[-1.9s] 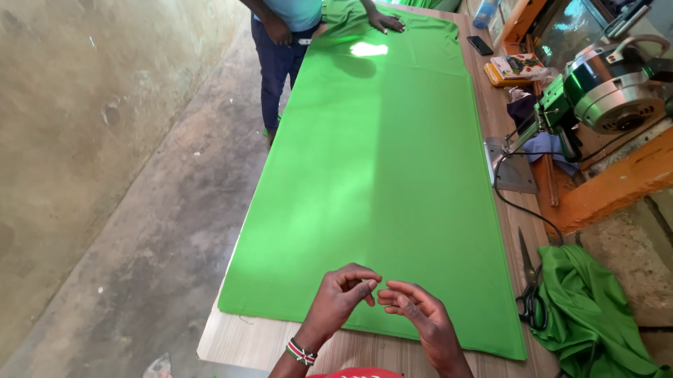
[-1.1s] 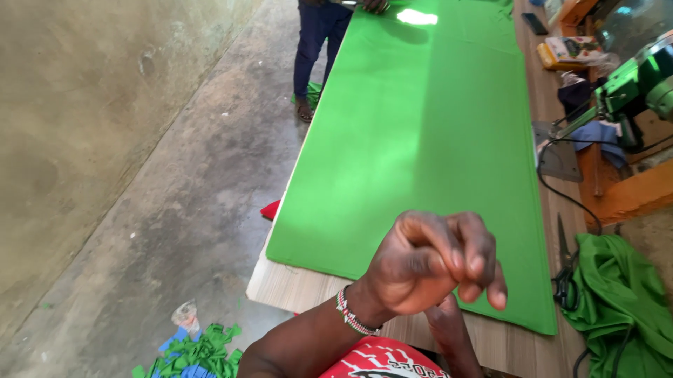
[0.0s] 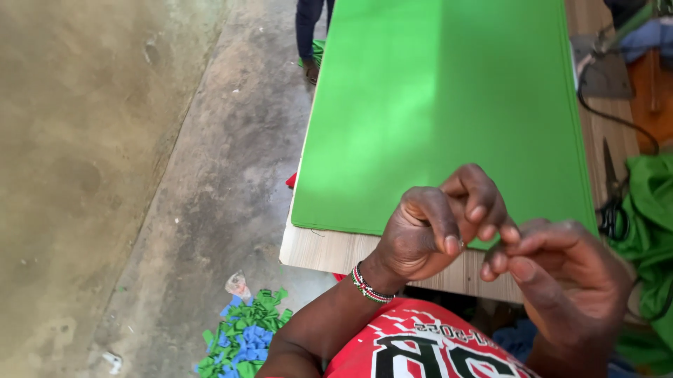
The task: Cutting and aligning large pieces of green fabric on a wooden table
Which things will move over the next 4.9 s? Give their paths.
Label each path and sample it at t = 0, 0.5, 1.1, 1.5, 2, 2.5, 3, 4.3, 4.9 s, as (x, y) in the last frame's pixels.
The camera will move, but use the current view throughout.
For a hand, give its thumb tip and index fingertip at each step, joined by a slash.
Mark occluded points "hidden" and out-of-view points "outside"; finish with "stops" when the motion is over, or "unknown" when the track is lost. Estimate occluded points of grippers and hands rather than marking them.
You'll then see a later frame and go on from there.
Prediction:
left hand: (452, 243)/(446, 247) (467, 246)/(465, 258) (468, 229)/(484, 255) (458, 243)/(475, 257) (464, 246)/(472, 257) (444, 270)/(451, 280) (361, 304)/(376, 313) (402, 274)/(398, 275) (428, 338)/(419, 315)
right hand: (507, 259)/(512, 244) (486, 256)/(474, 246) (483, 248)/(485, 250) (472, 249)/(478, 254) (471, 248)/(470, 250) (454, 266)/(451, 269) (383, 299)/(383, 301) (442, 245)/(482, 206) (402, 278)/(391, 267)

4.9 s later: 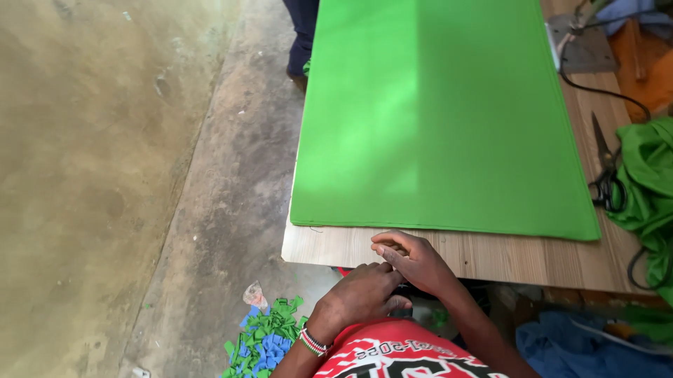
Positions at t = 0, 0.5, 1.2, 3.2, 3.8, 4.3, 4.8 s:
long green fabric piece: hidden hidden outside outside (189, 163) (133, 213) (112, 226)
left hand: (408, 306)/(400, 287) (367, 325)/(366, 310) (229, 266)/(231, 269) (180, 206)/(206, 206) (182, 222)/(188, 219) (85, 261)/(97, 258) outside
right hand: (378, 250)/(371, 244) (336, 285)/(329, 280) (213, 249)/(217, 241) (305, 215)/(278, 214) (272, 215)/(269, 202) (202, 236)/(202, 235) (306, 287)/(296, 274)

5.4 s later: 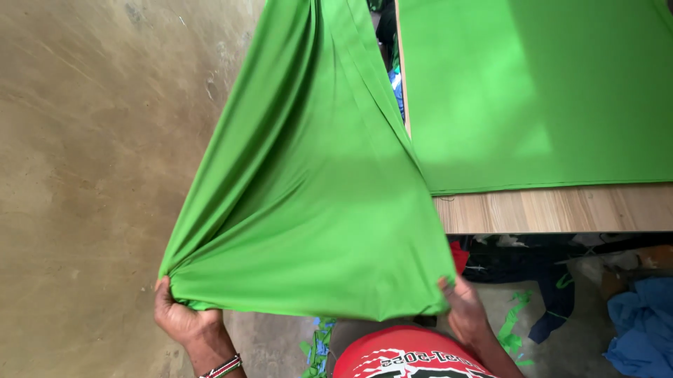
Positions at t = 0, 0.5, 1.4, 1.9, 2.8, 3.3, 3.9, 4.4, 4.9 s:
long green fabric piece: (316, 189) (357, 156) (356, 142) (328, 135) (333, 151) (340, 169) (343, 167) (341, 146) (360, 117)
left hand: (170, 276)/(167, 276) (324, 219)/(321, 210) (325, 220)/(323, 203) (353, 217)/(352, 216) (361, 228)/(367, 233) (367, 235)/(373, 232) (365, 239)/(373, 232) (354, 226)/(358, 237) (291, 169)/(287, 182)
right hand: (436, 282)/(427, 269) (409, 280)/(406, 280) (462, 206)/(457, 210) (366, 239)/(374, 240) (370, 243)/(371, 239) (379, 245)/(376, 239) (376, 245)/(374, 240) (373, 245)/(366, 240) (379, 221)/(366, 225)

